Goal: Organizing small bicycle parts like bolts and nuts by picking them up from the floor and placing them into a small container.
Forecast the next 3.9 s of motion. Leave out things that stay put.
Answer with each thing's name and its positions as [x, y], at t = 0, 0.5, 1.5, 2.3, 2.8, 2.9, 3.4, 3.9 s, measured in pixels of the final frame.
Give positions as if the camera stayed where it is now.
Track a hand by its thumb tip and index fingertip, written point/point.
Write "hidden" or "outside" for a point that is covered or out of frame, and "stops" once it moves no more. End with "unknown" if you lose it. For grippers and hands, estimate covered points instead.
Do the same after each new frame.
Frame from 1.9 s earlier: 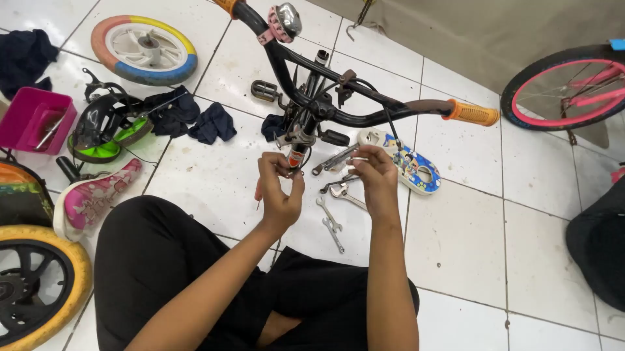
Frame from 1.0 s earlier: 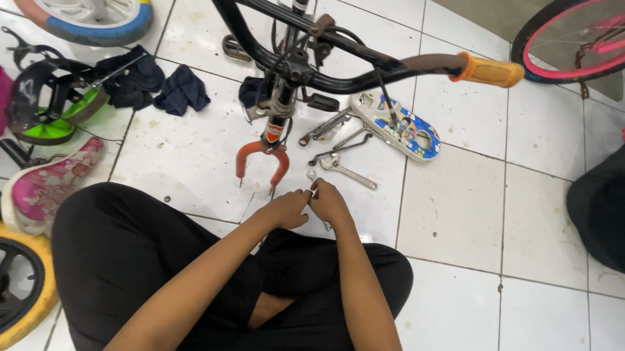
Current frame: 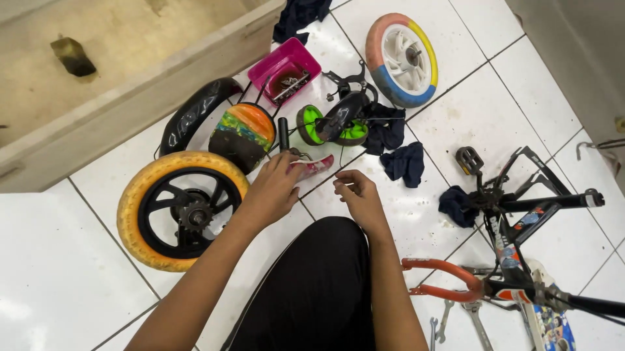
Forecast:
yellow-tired wheel with black spokes: [187, 211] [187, 211] [203, 205] [164, 194] [139, 196] [128, 197] [113, 191] [91, 230]
orange and green padded rear rack: [242, 137] [242, 137] [242, 137] [224, 145] [190, 163] [178, 169] [158, 170] [136, 198]
left hand: [295, 189]/[304, 169] [286, 246]/[288, 230] [132, 215]/[81, 192] [72, 192]/[49, 177] [132, 213]/[125, 200] [123, 212]/[115, 199] [92, 206]/[100, 196] [74, 241]/[34, 215]
right hand: [337, 186]/[336, 177] [345, 239]/[347, 225] [225, 178]/[268, 142] [217, 162]/[242, 141] [179, 190]/[201, 162] [163, 200]/[188, 172] [135, 205]/[165, 178] [120, 217]/[127, 182]

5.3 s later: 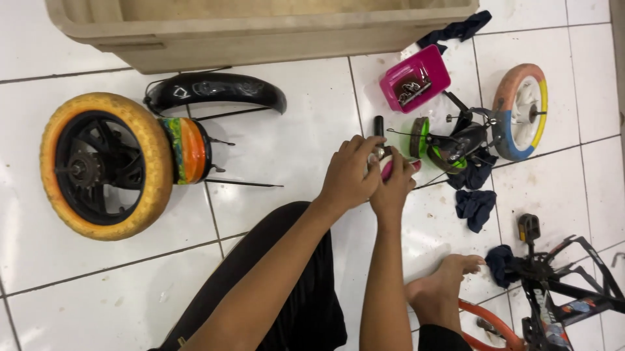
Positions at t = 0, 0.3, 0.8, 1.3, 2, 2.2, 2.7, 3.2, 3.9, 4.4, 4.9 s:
pink bicycle saddle: [391, 168] [356, 163] [319, 152] [305, 156] stops
short black fender with wire stays: [457, 144] [457, 144] [462, 140] [425, 154] [426, 177] [423, 179] [405, 189] [361, 167] [179, 155] [113, 150] [60, 172]
left hand: [376, 166]/[384, 143] [371, 176]/[361, 144] [308, 165]/[323, 135] [369, 180]/[395, 150] [442, 162]/[422, 157] [432, 191]/[425, 177] [405, 187]/[407, 176] [333, 139]/[359, 124] [90, 176]/[74, 119] outside outside
right hand: [370, 161]/[392, 150] [360, 176]/[367, 150] [433, 150]/[453, 133] [396, 163]/[412, 152] [409, 183]/[426, 171] [411, 194]/[446, 173] [470, 194]/[491, 166] [428, 155]/[428, 155] [207, 140]/[219, 144] [79, 151]/[78, 145] outside

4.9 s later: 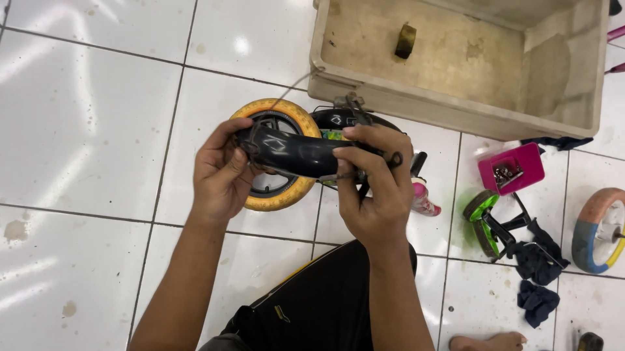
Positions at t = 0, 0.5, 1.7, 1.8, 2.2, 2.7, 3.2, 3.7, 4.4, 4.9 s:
pink bicycle saddle: [422, 199] [422, 199] [422, 199] [422, 199] [422, 199] [414, 198] [389, 182] [383, 176] stops
short black fender with wire stays: [301, 154] [272, 146] [275, 148] [278, 147] [284, 139] stops
pair of green training wheels: [487, 224] [487, 224] [487, 224] [487, 224] [487, 224] [490, 215] [436, 214] [432, 199] [424, 197] [419, 198]
pink plastic container of bolts: [511, 169] [511, 169] [511, 169] [511, 169] [511, 169] [511, 169] [511, 169] [511, 169] [502, 185] [492, 250]
left hand: [242, 148]/[250, 123] [223, 145]/[226, 125] [262, 163]/[254, 143] [269, 162]/[259, 138] [390, 209]/[392, 208] [428, 211]/[446, 199] [402, 196]/[410, 194] [494, 224]/[501, 201] [471, 222]/[477, 213] [464, 227]/[475, 219]
right hand: [344, 153]/[336, 154] [302, 133]/[303, 127] [284, 150]/[293, 116] [288, 153]/[301, 119] [402, 211]/[389, 212] [480, 226]/[518, 211] [428, 234]/[454, 224] [476, 217]/[485, 196] [494, 214]/[496, 214] [472, 269]/[472, 271]

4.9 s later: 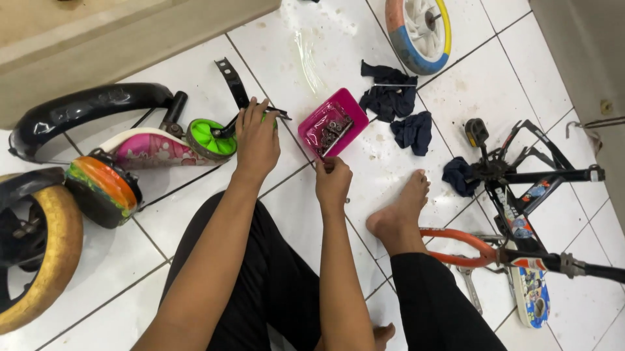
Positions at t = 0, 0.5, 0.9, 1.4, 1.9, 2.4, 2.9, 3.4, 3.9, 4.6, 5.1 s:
pink plastic container of bolts: [333, 125] [346, 151] [370, 212] [381, 196] [386, 166] [361, 149] [343, 140] stops
small navy rag: [412, 133] [412, 133] [412, 133] [412, 133] [412, 133] [412, 133] [416, 128] [415, 188] [422, 193] stops
dark cloth with white lettering: [389, 93] [389, 93] [389, 93] [389, 93] [389, 93] [389, 93] [389, 93] [389, 93] [392, 97] [399, 132] [398, 135]
left hand: [273, 131]/[278, 115] [341, 194]/[347, 184] [376, 246]/[376, 237] [376, 241]/[367, 229] [436, 187]/[430, 172] [361, 151]/[358, 138] [327, 132]/[324, 128] [324, 129]/[321, 129] [328, 129]/[326, 128] [344, 68]/[328, 50] [328, 12]/[318, 0]
right hand: [317, 162]/[323, 161] [345, 212]/[373, 195] [395, 230]/[395, 214] [367, 214]/[362, 201] [356, 215]/[363, 201] [348, 205]/[349, 202] [398, 137]/[417, 122] [402, 169]/[410, 176] [385, 123]/[393, 111] [389, 141]/[398, 142] [380, 145]/[397, 139]

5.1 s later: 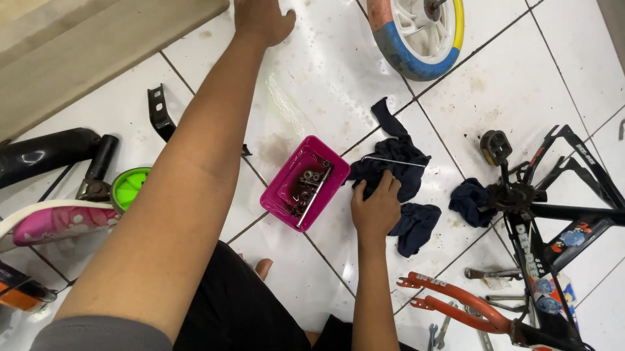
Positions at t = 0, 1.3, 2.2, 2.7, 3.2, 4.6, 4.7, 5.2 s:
dark cloth with white lettering: [391, 161] [390, 171] [401, 181] [392, 197] stops
large navy cloth: hidden [344, 71] [305, 62] stops
left hand: [291, 11]/outside [388, 133]/[408, 120] [377, 194]/[387, 192] [379, 188]/[390, 184] [353, 198]/[383, 183] [347, 209]/[385, 195] [345, 210]/[387, 195] [349, 221]/[385, 178]
right hand: [364, 181]/[387, 172] [407, 192]/[415, 187] [394, 220]/[403, 224] [406, 217]/[410, 200] [388, 233]/[430, 206] [424, 214]/[449, 217] [428, 215]/[457, 215] [432, 214]/[437, 215]

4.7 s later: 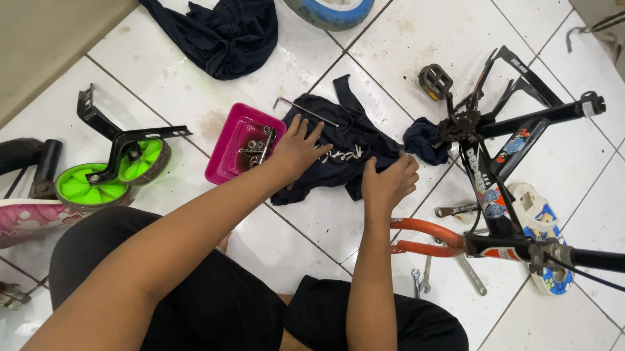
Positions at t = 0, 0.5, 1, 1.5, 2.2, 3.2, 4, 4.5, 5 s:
pink plastic container of bolts: [244, 145] [244, 145] [244, 145] [244, 145] [244, 145] [244, 145] [244, 145] [246, 149] [254, 171]
large navy cloth: [221, 37] [221, 37] [221, 37] [221, 37] [213, 25] [220, 70] [223, 74] stops
left hand: [291, 170]/[330, 148] [300, 181]/[326, 133] [309, 169]/[324, 132] [309, 174]/[325, 145] [245, 79]/[242, 85] [201, 95]/[193, 68] [193, 78]/[202, 71] [219, 156]/[222, 154] [224, 174]/[227, 155]
right hand: [374, 159]/[402, 154] [377, 157]/[383, 157] [361, 165]/[381, 146] [350, 159]/[364, 135] [325, 127]/[324, 115] [248, 80]/[246, 75] [242, 95]/[231, 74] [249, 176]/[269, 160] [270, 207]/[280, 184]

